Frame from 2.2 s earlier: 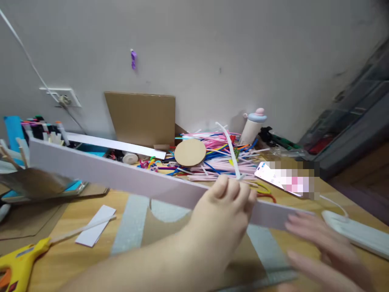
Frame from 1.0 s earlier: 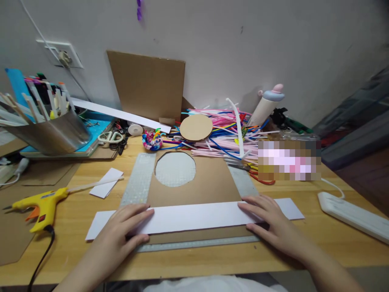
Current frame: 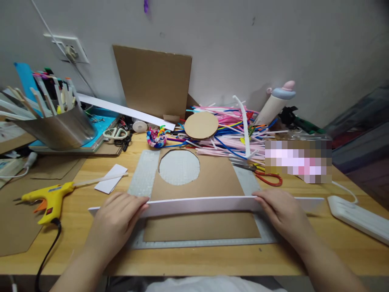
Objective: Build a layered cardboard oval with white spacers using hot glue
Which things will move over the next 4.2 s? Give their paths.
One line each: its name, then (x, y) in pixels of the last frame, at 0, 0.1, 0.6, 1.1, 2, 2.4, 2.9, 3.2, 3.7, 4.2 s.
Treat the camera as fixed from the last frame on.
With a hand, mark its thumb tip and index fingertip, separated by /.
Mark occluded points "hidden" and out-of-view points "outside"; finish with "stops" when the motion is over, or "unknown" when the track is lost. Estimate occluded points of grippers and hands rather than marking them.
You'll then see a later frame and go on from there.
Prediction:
long white foam board strip: (204, 205) (203, 208) (205, 219) (207, 216) (205, 218) (205, 218) (203, 218) (204, 220) (200, 218) (202, 217)
left hand: (145, 208)/(148, 203) (146, 204)/(149, 200) (154, 228)/(161, 215) (154, 229)/(161, 216) (149, 225)/(160, 219) (146, 227)/(157, 220) (158, 253)/(157, 224) (142, 257)/(152, 230) (139, 258)/(151, 240) (141, 258)/(152, 239)
right hand: (258, 201)/(254, 199) (254, 198)/(249, 198) (247, 231)/(235, 216) (244, 226)/(234, 213) (244, 227)/(233, 212) (242, 230)/(234, 214) (224, 234)/(214, 219) (223, 232)/(213, 220) (223, 231)/(213, 220) (253, 234)/(253, 225)

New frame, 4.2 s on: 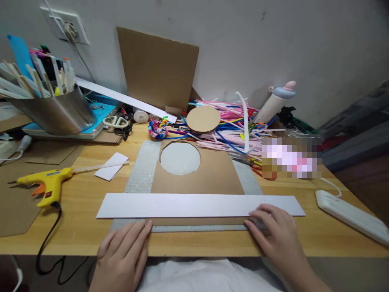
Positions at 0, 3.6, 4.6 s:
left hand: (142, 241)/(153, 224) (138, 250)/(145, 232) (143, 247)/(157, 224)
right hand: (249, 221)/(248, 213) (259, 235)/(252, 220) (254, 236)/(238, 220)

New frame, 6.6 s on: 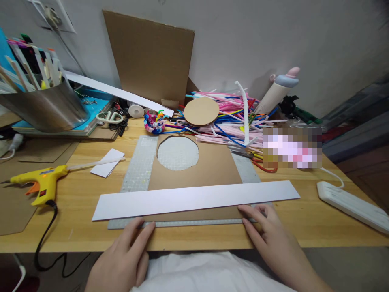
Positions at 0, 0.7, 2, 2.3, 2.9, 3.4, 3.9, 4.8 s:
right hand: (247, 219)/(239, 210) (247, 219)/(240, 210) (268, 221)/(267, 219) (268, 221)/(269, 221) (268, 222)/(271, 222) (268, 221)/(269, 221) (271, 224)/(269, 218) (214, 205)/(202, 201)

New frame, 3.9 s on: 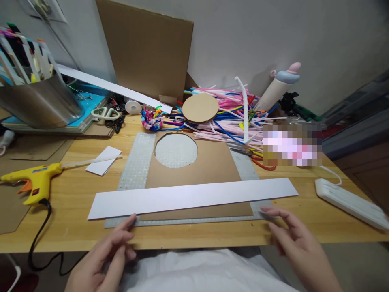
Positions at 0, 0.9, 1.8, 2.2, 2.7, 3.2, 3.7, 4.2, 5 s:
long white foam board strip: (197, 195) (198, 194) (195, 204) (195, 203) (195, 203) (197, 199) (198, 200) (194, 203) (196, 203)
right hand: (269, 221)/(267, 215) (212, 204)/(200, 199) (214, 213)/(201, 208) (214, 213)/(202, 208) (214, 212)/(202, 208) (231, 209)/(219, 198) (221, 209)/(214, 204) (168, 214)/(155, 211) (169, 213)/(155, 210)

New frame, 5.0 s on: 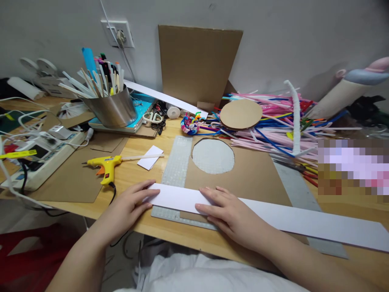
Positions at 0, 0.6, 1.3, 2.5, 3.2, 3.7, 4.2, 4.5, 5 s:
long white foam board strip: (237, 210) (237, 210) (236, 212) (252, 207) stops
left hand: (152, 202)/(158, 192) (152, 202)/(158, 192) (160, 194)/(157, 193) (197, 195)/(208, 197) stops
right hand: (210, 214)/(196, 208) (210, 215)/(196, 208) (209, 215)/(196, 209) (322, 233)/(304, 219) (353, 239)/(333, 220) (347, 236)/(325, 219) (345, 234)/(326, 218) (344, 235)/(324, 218) (346, 236)/(326, 221)

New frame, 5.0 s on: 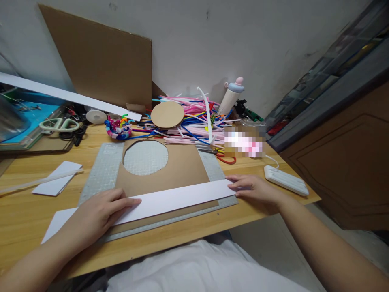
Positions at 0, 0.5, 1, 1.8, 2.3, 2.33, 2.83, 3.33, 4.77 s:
long white foam board strip: (180, 197) (183, 198) (176, 202) (172, 206) (172, 205) (172, 204) (176, 202) (172, 202) (176, 197)
left hand: (127, 207)/(140, 202) (127, 207)/(140, 203) (137, 206)/(139, 209) (130, 224)/(141, 206) (131, 219)/(140, 207) (133, 217)/(140, 208) (160, 214)/(175, 212) (159, 214)/(178, 208) (94, 112)/(91, 107)
right hand: (235, 194)/(228, 188) (236, 194)/(228, 189) (196, 196)/(183, 198) (165, 216)/(152, 208) (164, 216)/(152, 208) (164, 216)/(152, 208) (169, 222)/(165, 198) (152, 211)/(135, 185) (147, 224)/(129, 216)

